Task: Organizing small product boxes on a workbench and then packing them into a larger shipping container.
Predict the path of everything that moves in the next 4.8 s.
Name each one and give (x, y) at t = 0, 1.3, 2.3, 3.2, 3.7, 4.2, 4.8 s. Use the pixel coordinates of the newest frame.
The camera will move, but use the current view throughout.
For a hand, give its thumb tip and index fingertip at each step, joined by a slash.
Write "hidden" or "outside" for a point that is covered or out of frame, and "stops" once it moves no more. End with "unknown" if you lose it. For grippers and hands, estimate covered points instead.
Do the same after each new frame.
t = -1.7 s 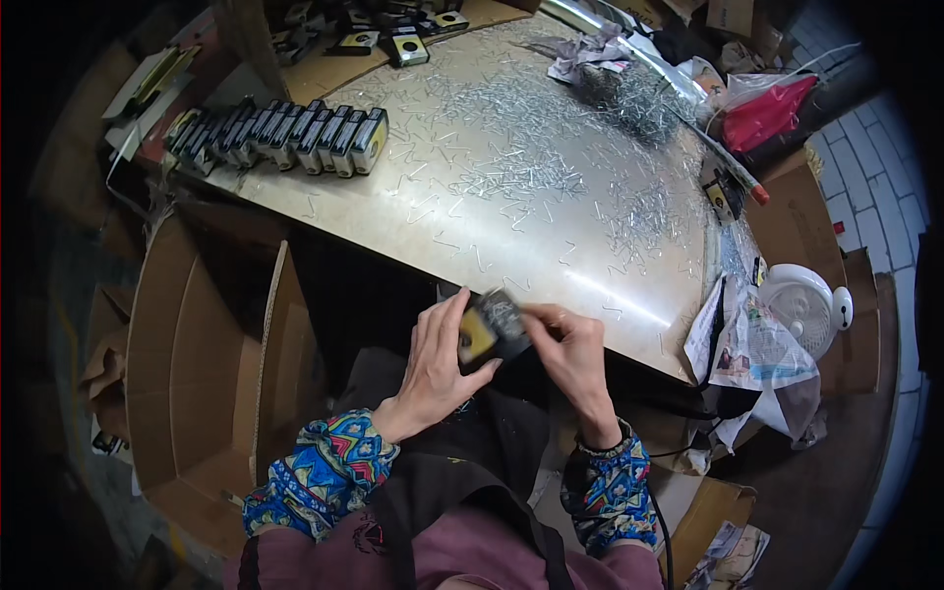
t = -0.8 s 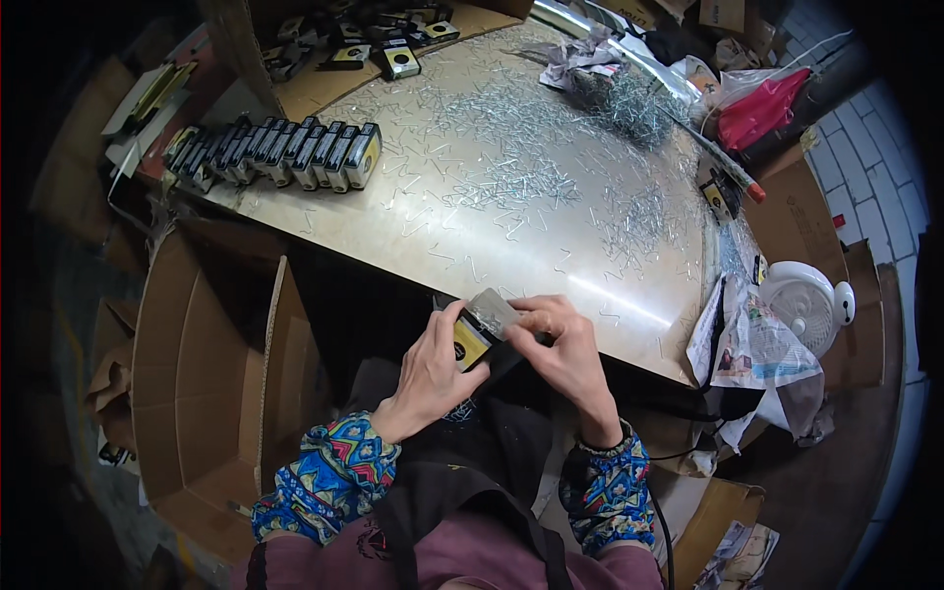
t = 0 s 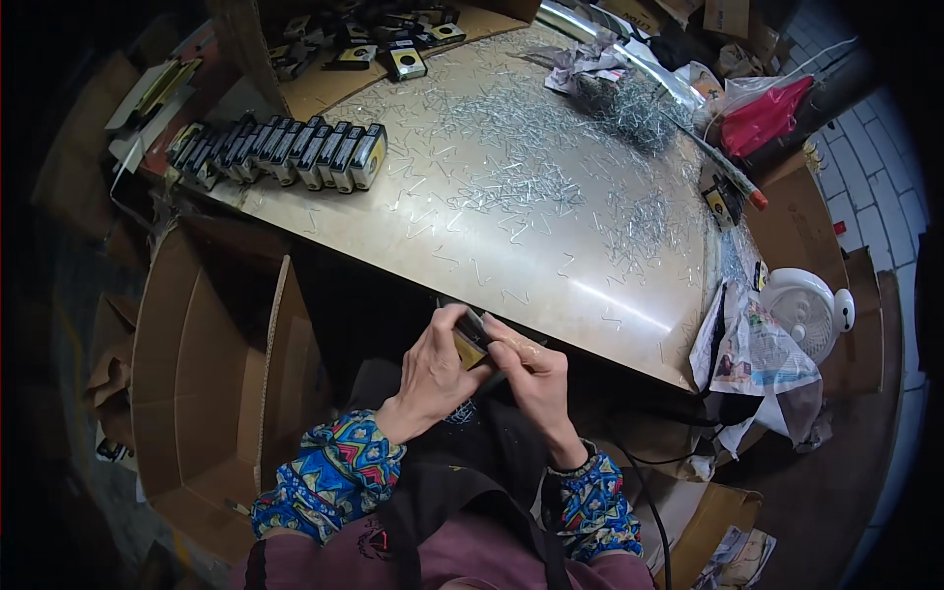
small black and yellow box: (470, 341) (389, 191) stops
small black and yellow box: (407, 63) (407, 56) (382, 307) (451, 417) (443, 402) (449, 380) (452, 361)
left hand: (491, 359)/(467, 309) (407, 64)/(403, 39) (373, 279)/(386, 267) (447, 407)/(449, 396) (445, 420)/(429, 384) (457, 402)/(435, 337) (473, 389)/(442, 332)
right hand: (488, 350)/(487, 329) (524, 260)/(524, 232) (523, 261)/(529, 232) (516, 367)/(492, 341) (446, 435)/(429, 404) (482, 375)/(482, 364) (491, 371)/(487, 356)

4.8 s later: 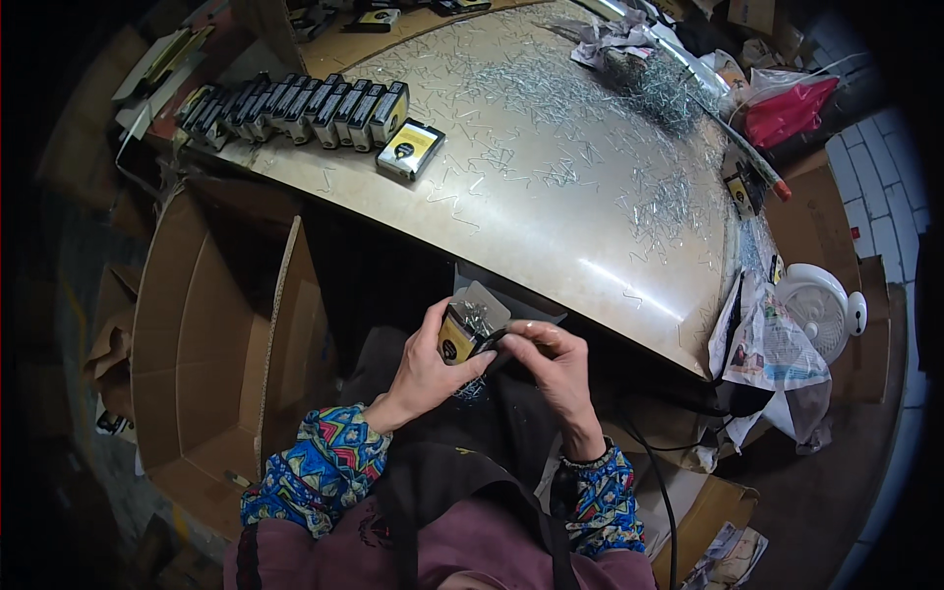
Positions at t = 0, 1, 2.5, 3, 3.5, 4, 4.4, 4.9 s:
small black and yellow box: (410, 150) (410, 150) (410, 150) (412, 141) (412, 114) stops
small black and yellow box: (468, 330) (475, 332) (468, 321) (388, 175) (420, 147) stops
small black and yellow box: (375, 19) (375, 19) (375, 19) (375, 19) (388, 29) (401, 39) (426, 101) (424, 368)
left hand: (488, 361)/(458, 300) (483, 355)/(465, 294) (477, 338)/(461, 296) (386, 158)/(374, 149) (412, 34)/(408, 21) (393, 61)/(393, 18) (421, 84)/(427, 75) (428, 350)/(433, 338)
right hand: (508, 343)/(503, 327) (483, 342)/(487, 314) (483, 327)/(485, 310) (423, 177)/(439, 123) (450, 150)/(477, 109) (534, 178)/(547, 154) (562, 217)/(567, 189) (490, 214)/(499, 173)

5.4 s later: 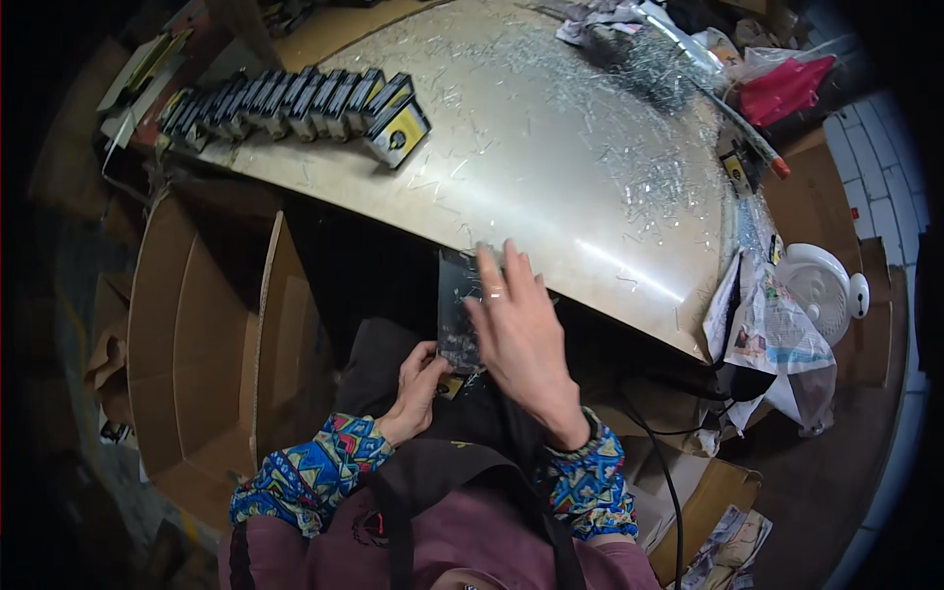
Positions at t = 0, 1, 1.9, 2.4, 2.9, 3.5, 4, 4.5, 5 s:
small black and yellow box: (450, 383) (420, 349) (458, 322) (453, 320) (458, 313) (463, 316) (461, 315) (469, 305) (555, 222)
left hand: (447, 363)/(449, 349) (438, 370)/(409, 321) (469, 348)/(442, 286) (467, 332)/(445, 286) (466, 324)/(447, 290) (473, 329)/(445, 287) (469, 325)/(450, 288) (482, 324)/(461, 276) (494, 267)/(485, 223)
right hand: (479, 301)/(491, 250) (447, 370)/(444, 340) (492, 300)/(490, 282) (463, 325)/(463, 301) (470, 321)/(471, 303) (484, 312)/(474, 302) (475, 314)/(478, 299) (494, 314)/(495, 294) (562, 242)/(578, 202)

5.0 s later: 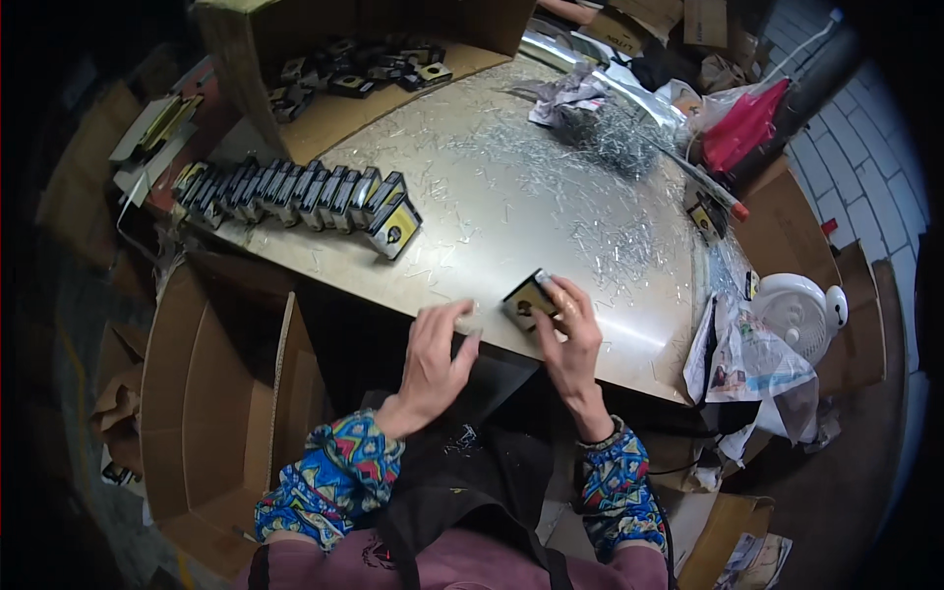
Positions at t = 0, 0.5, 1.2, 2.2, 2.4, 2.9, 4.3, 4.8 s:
small black and yellow box: (529, 302) (427, 216) (418, 211) stops
small black and yellow box: (351, 86) (351, 86) (354, 105) (381, 398) (437, 443) (448, 440) (452, 392) (457, 394)
left hand: (480, 345)/(470, 308) (414, 190)/(416, 169) (344, 119)/(340, 92) (371, 374)/(380, 371) (439, 426)/(439, 420) (458, 447)/(451, 424) (470, 416)/(434, 358) (479, 412)/(450, 373)
right hand: (538, 318)/(549, 283) (592, 290)/(605, 265) (567, 275)/(578, 245) (480, 304)/(501, 264) (468, 349)/(489, 310) (491, 411)/(478, 389) (467, 409)/(472, 378) (468, 408)/(486, 367)

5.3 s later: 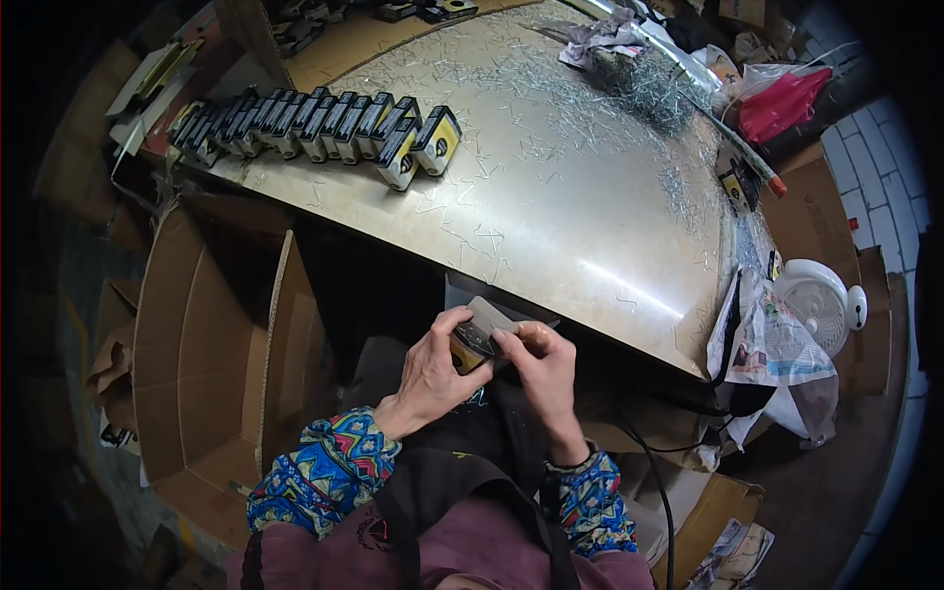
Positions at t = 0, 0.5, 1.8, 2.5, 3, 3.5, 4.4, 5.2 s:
small black and yellow box: (474, 342) (473, 347) hidden (447, 143) stops
small black and yellow box: hidden hidden hidden hidden (418, 74) (426, 84) (444, 284) (440, 313)
small black and yellow box: hidden hidden hidden hidden (441, 73) (460, 66) stops
small pile of metal nails: hidden hidden hidden (543, 82) (559, 170) (568, 176) (537, 197) (537, 197)
left hand: (486, 365)/(464, 313) (485, 366)/(468, 314) (460, 119)/(453, 97) (401, 44)/(366, 30) (417, 96)/(419, 54) (429, 41)/(445, 75) (467, 318)/(420, 233) (460, 334)/(424, 290)
right hand: (506, 332)/(507, 330) (496, 347)/(491, 324) (583, 268)/(586, 244) (537, 115)/(544, 96) (562, 207)/(559, 181) (544, 198)/(553, 161) (481, 286)/(477, 266) (497, 336)/(494, 319)

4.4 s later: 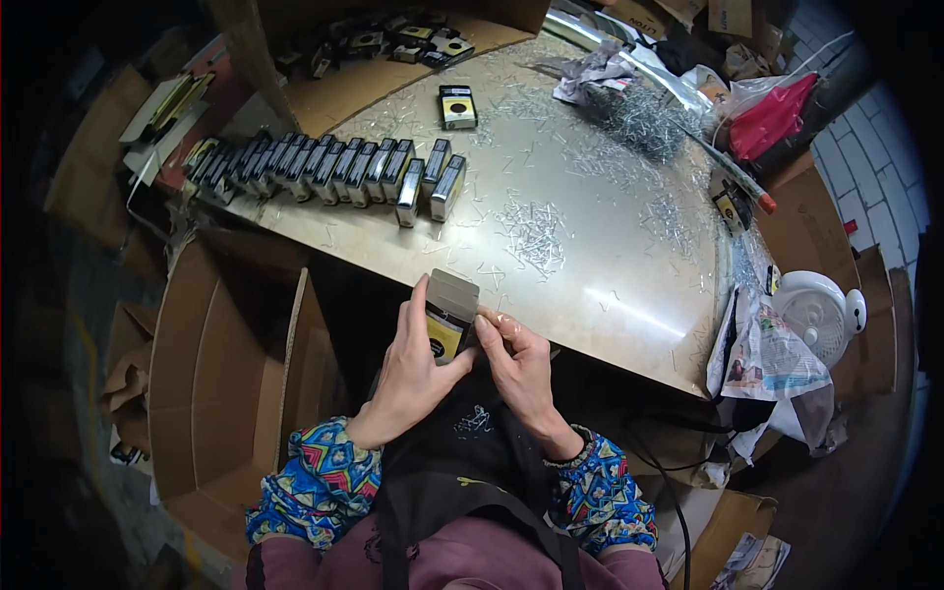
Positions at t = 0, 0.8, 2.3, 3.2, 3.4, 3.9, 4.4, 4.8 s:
small black and yellow box: (447, 322) (444, 348) (456, 361) (437, 427) (464, 425) (461, 427) (462, 433) (459, 418)
small pile of metal nails: (533, 236) (533, 236) (533, 236) (533, 236) (533, 236) (490, 245) (470, 378) hidden
left hand: (470, 352)/(423, 275) (463, 367)/(429, 327) (466, 383)/(445, 332) (439, 407)/(444, 406) (465, 405)/(469, 399) (461, 409)/(463, 399) (465, 417)/(467, 403) (473, 433)/(449, 392)
right hand: (481, 323)/(478, 303) (497, 368)/(494, 352) (475, 361)/(473, 347) (463, 411)/(453, 429) (502, 422)/(496, 425) (453, 246)/(470, 205) (487, 363)/(483, 324) (475, 415)/(463, 388)

